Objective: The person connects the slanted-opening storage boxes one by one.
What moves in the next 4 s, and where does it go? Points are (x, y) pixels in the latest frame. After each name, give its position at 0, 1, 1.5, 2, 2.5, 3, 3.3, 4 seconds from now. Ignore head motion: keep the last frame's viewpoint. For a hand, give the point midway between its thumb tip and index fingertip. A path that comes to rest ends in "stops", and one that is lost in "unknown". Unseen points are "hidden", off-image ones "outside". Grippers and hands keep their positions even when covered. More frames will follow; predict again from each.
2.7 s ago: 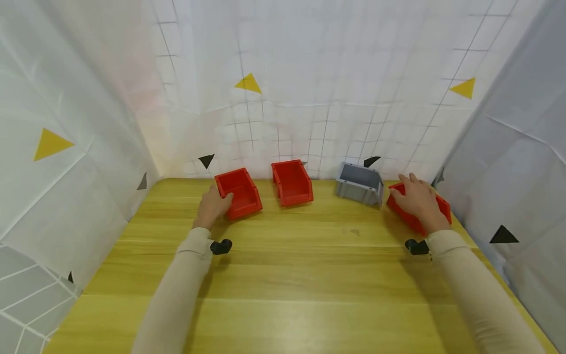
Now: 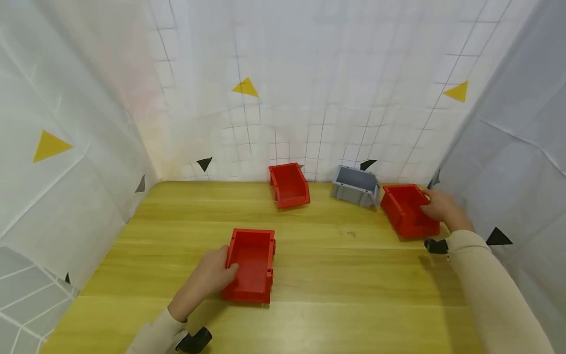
red storage box: (250, 265) (250, 264) (251, 264) (259, 267) (262, 268) stops
red storage box: (409, 210) (411, 209) (400, 206) (382, 215) (364, 229) (343, 243) (329, 252) (315, 258)
left hand: (241, 262) (245, 242) (245, 242) (251, 244) unknown
right hand: (429, 200) (433, 201) (424, 198) (404, 206) (383, 216) (361, 226) (347, 234) (334, 241)

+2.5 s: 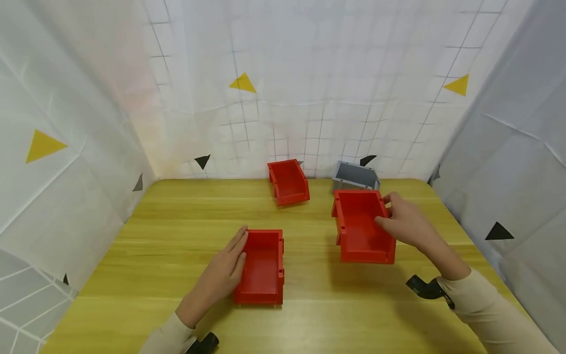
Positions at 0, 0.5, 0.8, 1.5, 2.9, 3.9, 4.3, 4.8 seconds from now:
red storage box: (364, 226) (343, 240) (329, 250) (315, 256) stops
right hand: (384, 213) (361, 223) (348, 231) (334, 239) stops

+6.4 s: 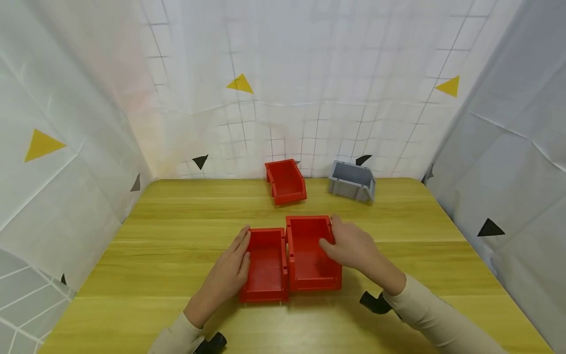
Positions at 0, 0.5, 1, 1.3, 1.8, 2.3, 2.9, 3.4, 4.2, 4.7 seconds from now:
right hand: (329, 230) (273, 225) (268, 227) (267, 229) (267, 231) (268, 233) (268, 236) (268, 236) (269, 236) (319, 190)

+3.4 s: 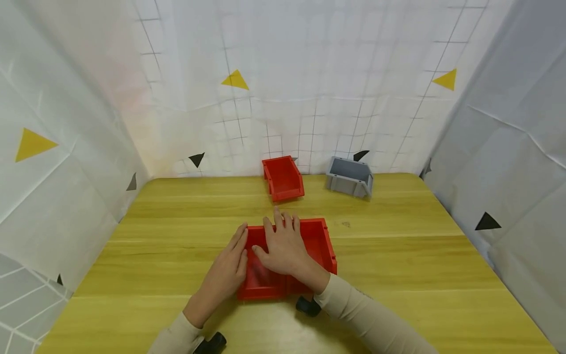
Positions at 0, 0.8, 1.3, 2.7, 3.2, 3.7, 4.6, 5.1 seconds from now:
gray storage box: (349, 178) (349, 178) (349, 178) (351, 185) (356, 188) (357, 193) (360, 226) (359, 238)
right hand: (265, 234) (266, 233) (315, 187) (367, 176) (375, 177) (378, 182) (382, 210) (380, 224)

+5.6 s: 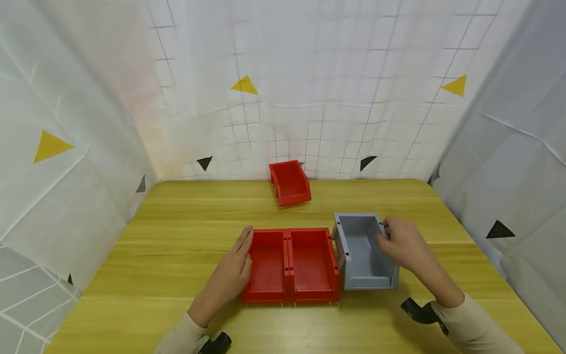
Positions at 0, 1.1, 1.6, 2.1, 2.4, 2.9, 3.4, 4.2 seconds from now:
gray storage box: (365, 251) (364, 253) (364, 254) (366, 254) (366, 254) (365, 254) (366, 255) (361, 263)
right hand: (386, 236) (375, 221) (330, 219) (323, 222) (320, 225) (318, 227) (317, 228) (314, 234)

